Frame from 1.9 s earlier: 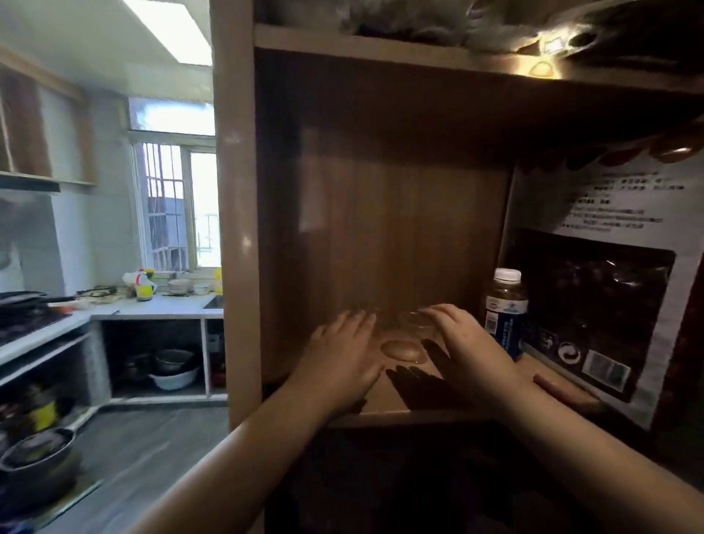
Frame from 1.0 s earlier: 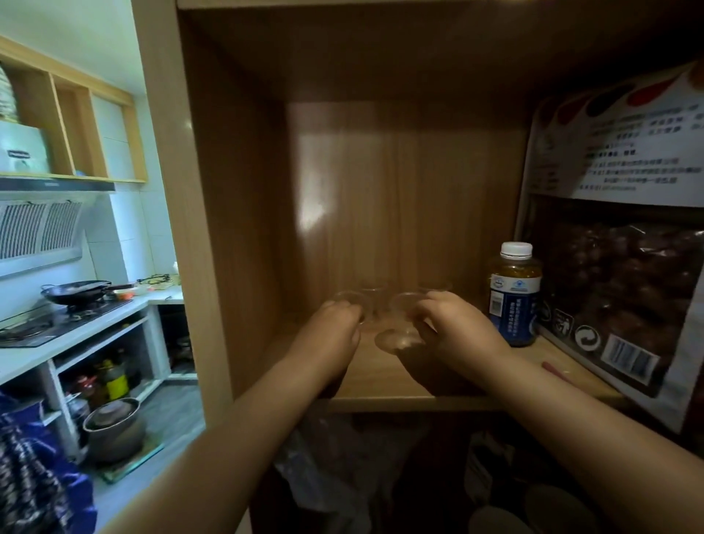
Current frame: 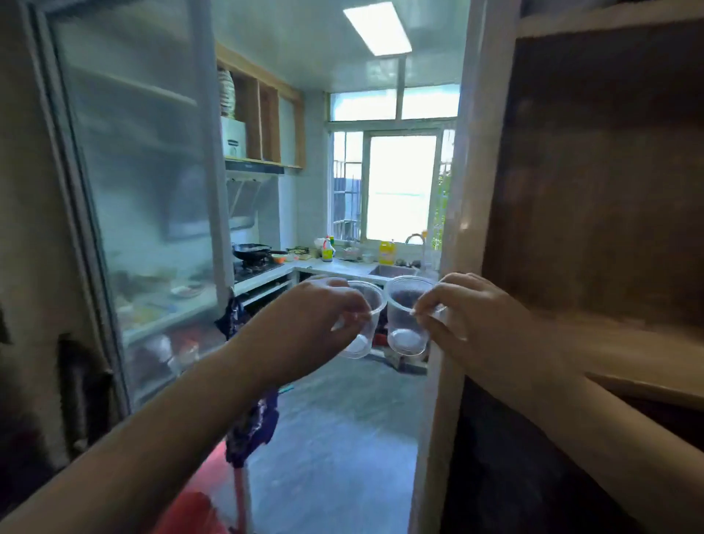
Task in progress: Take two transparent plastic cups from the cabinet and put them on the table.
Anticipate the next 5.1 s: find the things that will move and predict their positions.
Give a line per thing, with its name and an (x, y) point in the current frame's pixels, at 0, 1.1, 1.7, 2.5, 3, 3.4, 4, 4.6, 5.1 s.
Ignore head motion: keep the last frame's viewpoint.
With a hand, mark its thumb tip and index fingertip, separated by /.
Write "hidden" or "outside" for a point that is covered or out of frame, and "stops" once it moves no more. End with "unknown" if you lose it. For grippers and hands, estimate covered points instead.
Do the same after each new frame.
transparent plastic cup: (359, 318) outside outside outside outside outside outside outside outside
transparent plastic cup: (409, 315) outside outside outside outside outside outside outside outside
left hand: (366, 319)/(371, 322) outside outside outside outside outside outside outside outside
right hand: (419, 317)/(417, 318) outside outside outside outside outside outside outside outside

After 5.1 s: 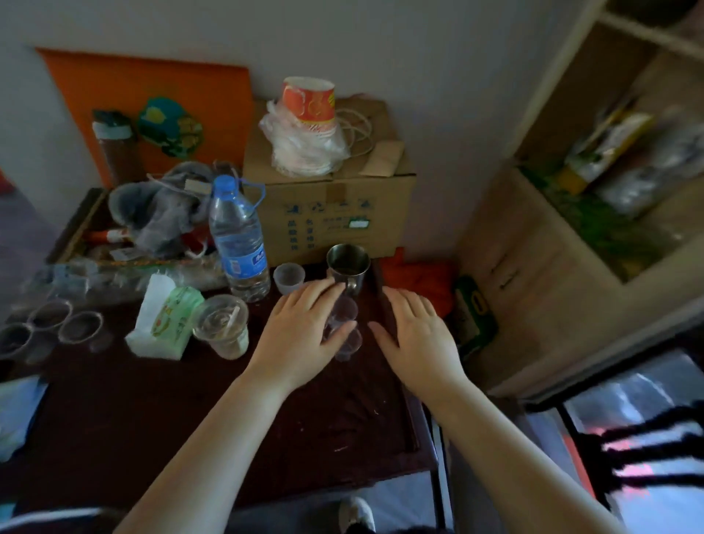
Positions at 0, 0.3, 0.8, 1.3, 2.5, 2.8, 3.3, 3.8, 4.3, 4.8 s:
left hand: (353, 321)/(342, 282) (384, 351)/(386, 284) unknown
right hand: (371, 320)/(386, 288) (414, 371)/(453, 325) unknown

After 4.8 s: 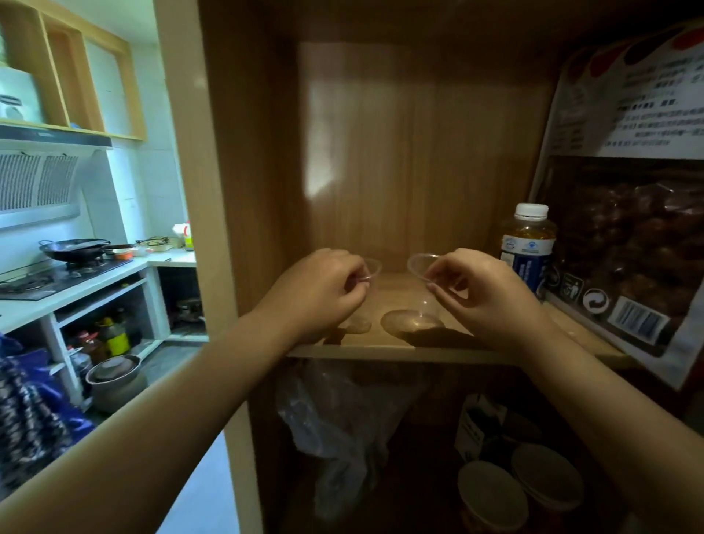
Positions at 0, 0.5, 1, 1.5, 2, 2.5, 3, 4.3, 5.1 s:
transparent plastic cup: (360, 291) (149, 372) hidden hidden hidden hidden hidden hidden hidden
transparent plastic cup: (428, 285) (167, 375) hidden hidden hidden hidden hidden hidden hidden
left hand: (370, 283)/(372, 285) (96, 386)/(94, 396) unknown
right hand: (426, 289)/(420, 276) (162, 383)/(160, 377) unknown

